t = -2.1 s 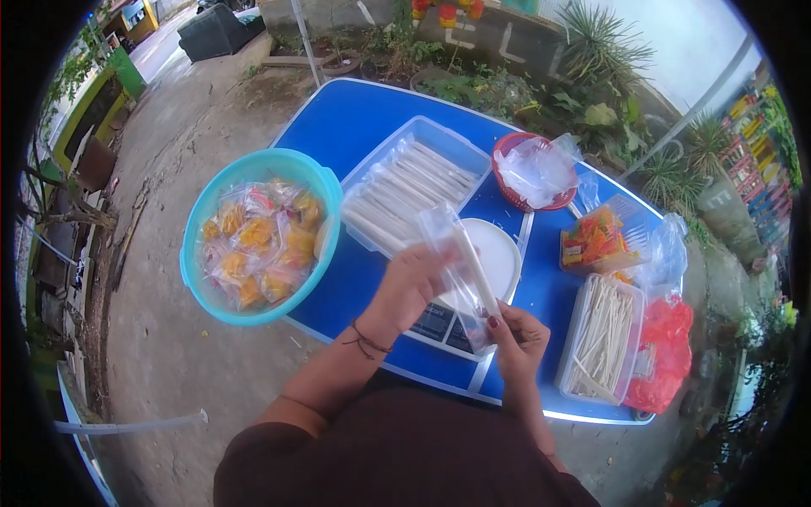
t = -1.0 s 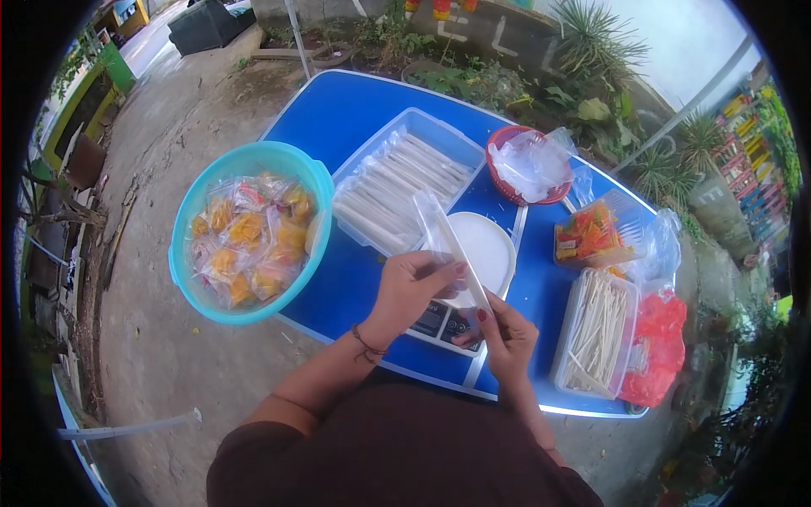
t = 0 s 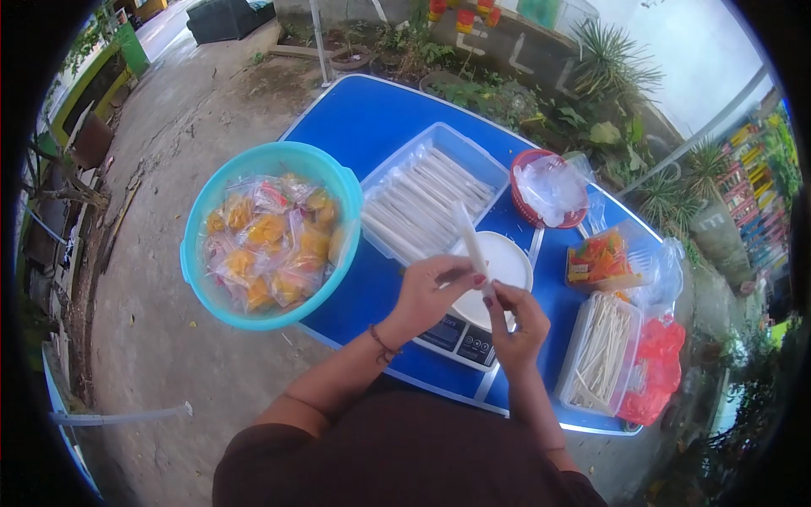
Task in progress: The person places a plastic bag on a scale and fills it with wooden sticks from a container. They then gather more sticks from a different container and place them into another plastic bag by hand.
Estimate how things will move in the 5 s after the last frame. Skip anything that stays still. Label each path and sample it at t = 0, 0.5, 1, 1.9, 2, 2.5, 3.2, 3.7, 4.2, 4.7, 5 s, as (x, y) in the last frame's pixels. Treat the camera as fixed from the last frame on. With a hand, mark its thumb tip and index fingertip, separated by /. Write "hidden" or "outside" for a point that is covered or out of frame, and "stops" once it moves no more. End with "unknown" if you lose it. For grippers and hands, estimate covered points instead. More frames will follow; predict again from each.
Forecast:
clear plastic packet of wooden sticks: (476, 257) (455, 139) (461, 169) (463, 174) (463, 175) (461, 170) hidden hidden hidden hidden hidden
left hand: (477, 280)/(478, 267) (457, 161)/(443, 129) (458, 179)/(460, 157) (463, 187)/(459, 165) (463, 186)/(457, 163) (460, 190)/(456, 162) (582, 343)/(601, 325) (587, 357)/(603, 346) (611, 357)/(621, 333) (608, 340)/(613, 337) (621, 334)/(629, 330)
right hand: (492, 298)/(497, 287) (475, 170)/(473, 160) (472, 175)/(475, 170) (475, 185)/(475, 180) (474, 187)/(475, 183) (470, 172)/(472, 165) (608, 344)/(612, 336) (594, 360)/(606, 362) (613, 357)/(617, 359) (611, 355)/(618, 351) (615, 359)/(627, 356)

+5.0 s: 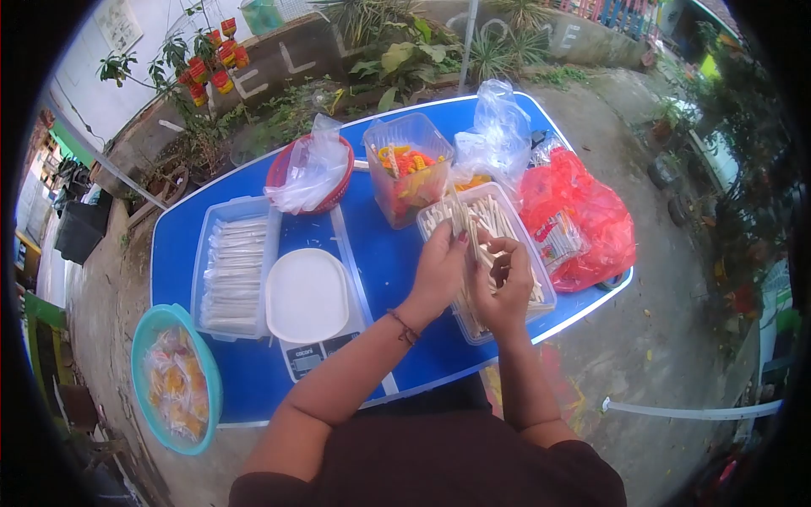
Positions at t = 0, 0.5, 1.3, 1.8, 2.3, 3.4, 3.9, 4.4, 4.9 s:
bunch of wooden sticks: (466, 231) (474, 235) (526, 248) (330, 249) (288, 286) (270, 292) (278, 296) stops
left hand: (463, 234)/(475, 220) (463, 232)/(474, 216) (458, 267)/(469, 219) (325, 294)/(313, 244) (294, 294)/(283, 265) (276, 286)/(282, 264) (283, 290)/(286, 267) (289, 296)/(289, 272) (292, 297)/(285, 274)
right hand: (479, 264)/(492, 248) (472, 266)/(479, 270) (514, 254)/(503, 255) (317, 284)/(309, 261) (303, 307)/(287, 284) (300, 308)/(297, 304) (309, 301)/(309, 296) stops

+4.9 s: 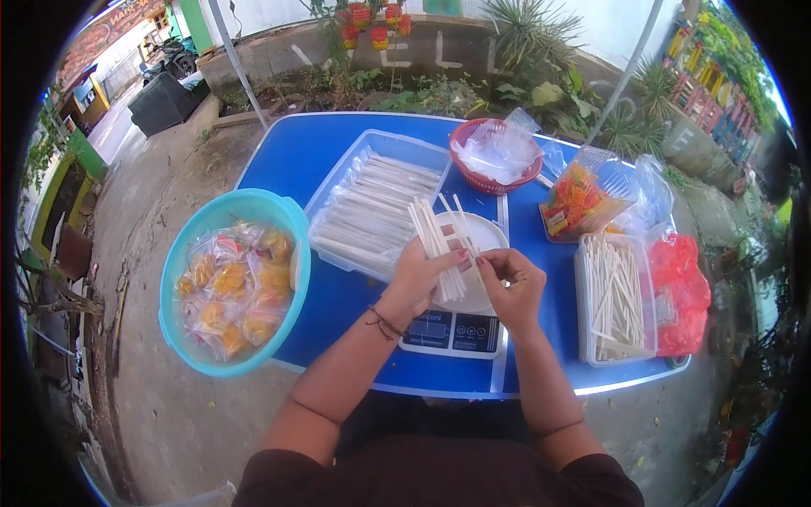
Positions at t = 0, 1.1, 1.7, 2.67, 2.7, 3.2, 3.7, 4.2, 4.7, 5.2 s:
bunch of wooden sticks: (437, 247) (447, 254) (451, 247) (434, 242) (433, 242) (442, 246) (420, 235) (435, 244) (443, 250) (429, 242)
left hand: (462, 253)/(454, 229) (452, 242)/(460, 228) (461, 258)/(470, 229) (443, 243)/(446, 217) (440, 241)/(442, 215) (456, 252)/(460, 227) (433, 234)/(436, 207) (451, 248)/(457, 218) (457, 258)/(465, 225) (440, 245)/(445, 214)
right hand: (483, 263)/(485, 256) (466, 274)/(468, 269) (475, 272)/(477, 269) (498, 258)/(502, 261) (500, 257)/(504, 260) (471, 276)/(479, 277) (493, 260)/(497, 265) (476, 270)/(486, 274) (475, 271)/(476, 271) (493, 261)/(495, 269)

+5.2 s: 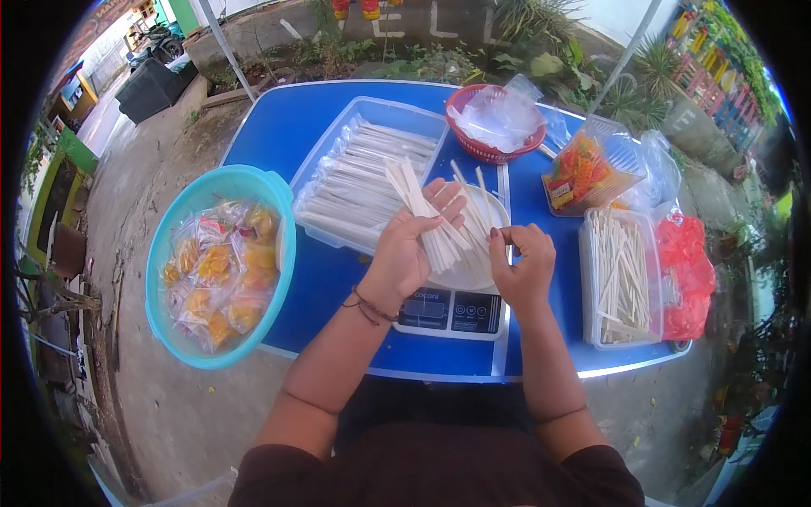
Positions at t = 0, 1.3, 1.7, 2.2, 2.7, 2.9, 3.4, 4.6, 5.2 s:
bunch of wooden sticks: (424, 214) (439, 225) (438, 225) (425, 223) (419, 215) (430, 221) (435, 223) (432, 221) (418, 215)
left hand: (436, 218)/(442, 184) (453, 221)/(459, 193) (452, 223)/(457, 192) (444, 218)/(441, 188) (436, 209)/(439, 181) (449, 216)/(454, 188) (453, 226)/(457, 192) (447, 223)/(456, 192) (429, 224)/(440, 182)
right hand: (495, 236)/(497, 244) (481, 245)/(486, 249) (478, 245)/(485, 248) (479, 242)/(487, 246) (477, 243)/(488, 247) (460, 257)/(472, 260) (477, 245)/(484, 253) (474, 250)/(481, 256) (491, 242)/(496, 246)

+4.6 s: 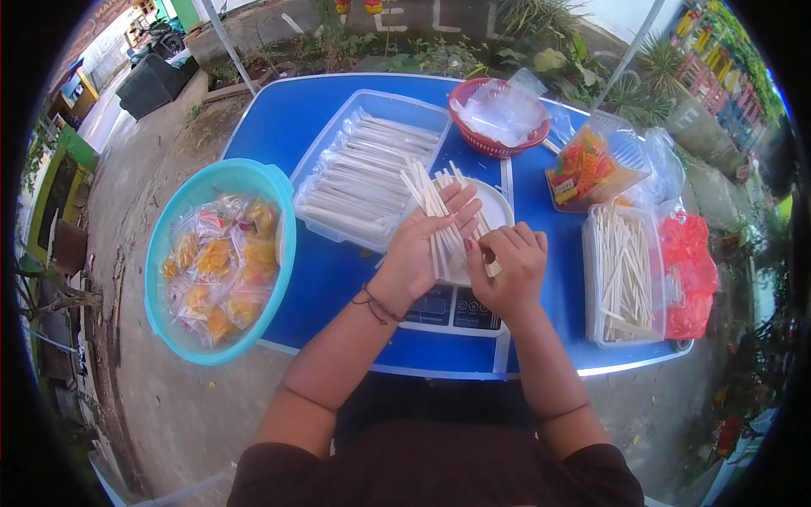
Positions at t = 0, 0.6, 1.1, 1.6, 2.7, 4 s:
bunch of wooden sticks: (435, 215) (421, 209) (435, 215) (432, 221) (433, 221) (461, 213)
left hand: (450, 217)/(459, 186) (431, 218)/(443, 176) (445, 225)/(458, 181) (452, 210)/(457, 179) (455, 216)/(460, 185) (467, 210)/(483, 235)
right hand: (477, 246)/(484, 251) (494, 237)/(500, 241) (465, 251)/(472, 255) (484, 243)/(487, 242) (482, 233)/(489, 240) (466, 257)/(474, 248)

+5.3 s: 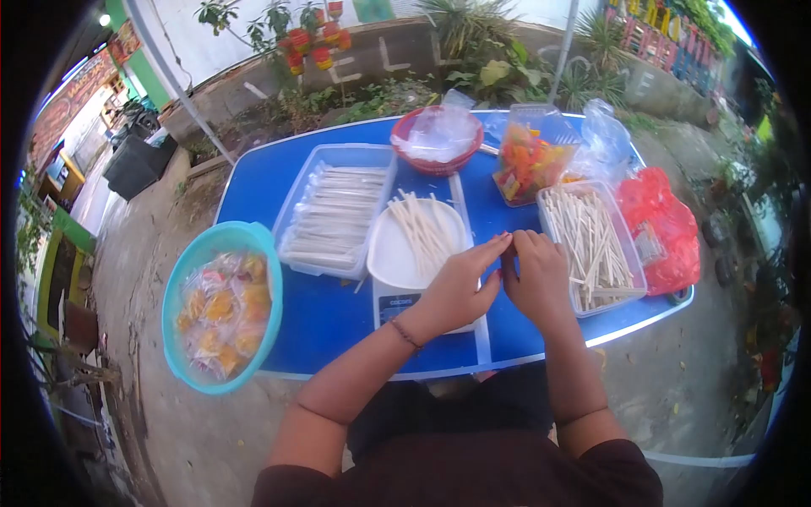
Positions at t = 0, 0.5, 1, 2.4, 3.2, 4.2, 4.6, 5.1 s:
bunch of wooden sticks: (423, 234) (423, 234) (423, 234) (423, 234) (423, 234) (423, 234) (415, 221) (409, 219)
small clear plastic bag: hidden hidden (432, 135) (415, 249) (413, 247) (403, 260) (391, 252) (398, 262)
left hand: (497, 274)/(511, 235) (420, 209)/(422, 176) (427, 194)/(421, 161) (413, 242)/(407, 228) (417, 242)/(406, 221) (400, 230)/(402, 227) (384, 223)/(392, 221) (403, 235)/(409, 230)
right hand: (509, 255)/(514, 253) (438, 189)/(431, 174) (452, 136)/(456, 130) (429, 242)/(445, 225) (431, 244)/(444, 233) (433, 246)/(443, 235) (424, 251)/(446, 232) (425, 256)/(442, 242)

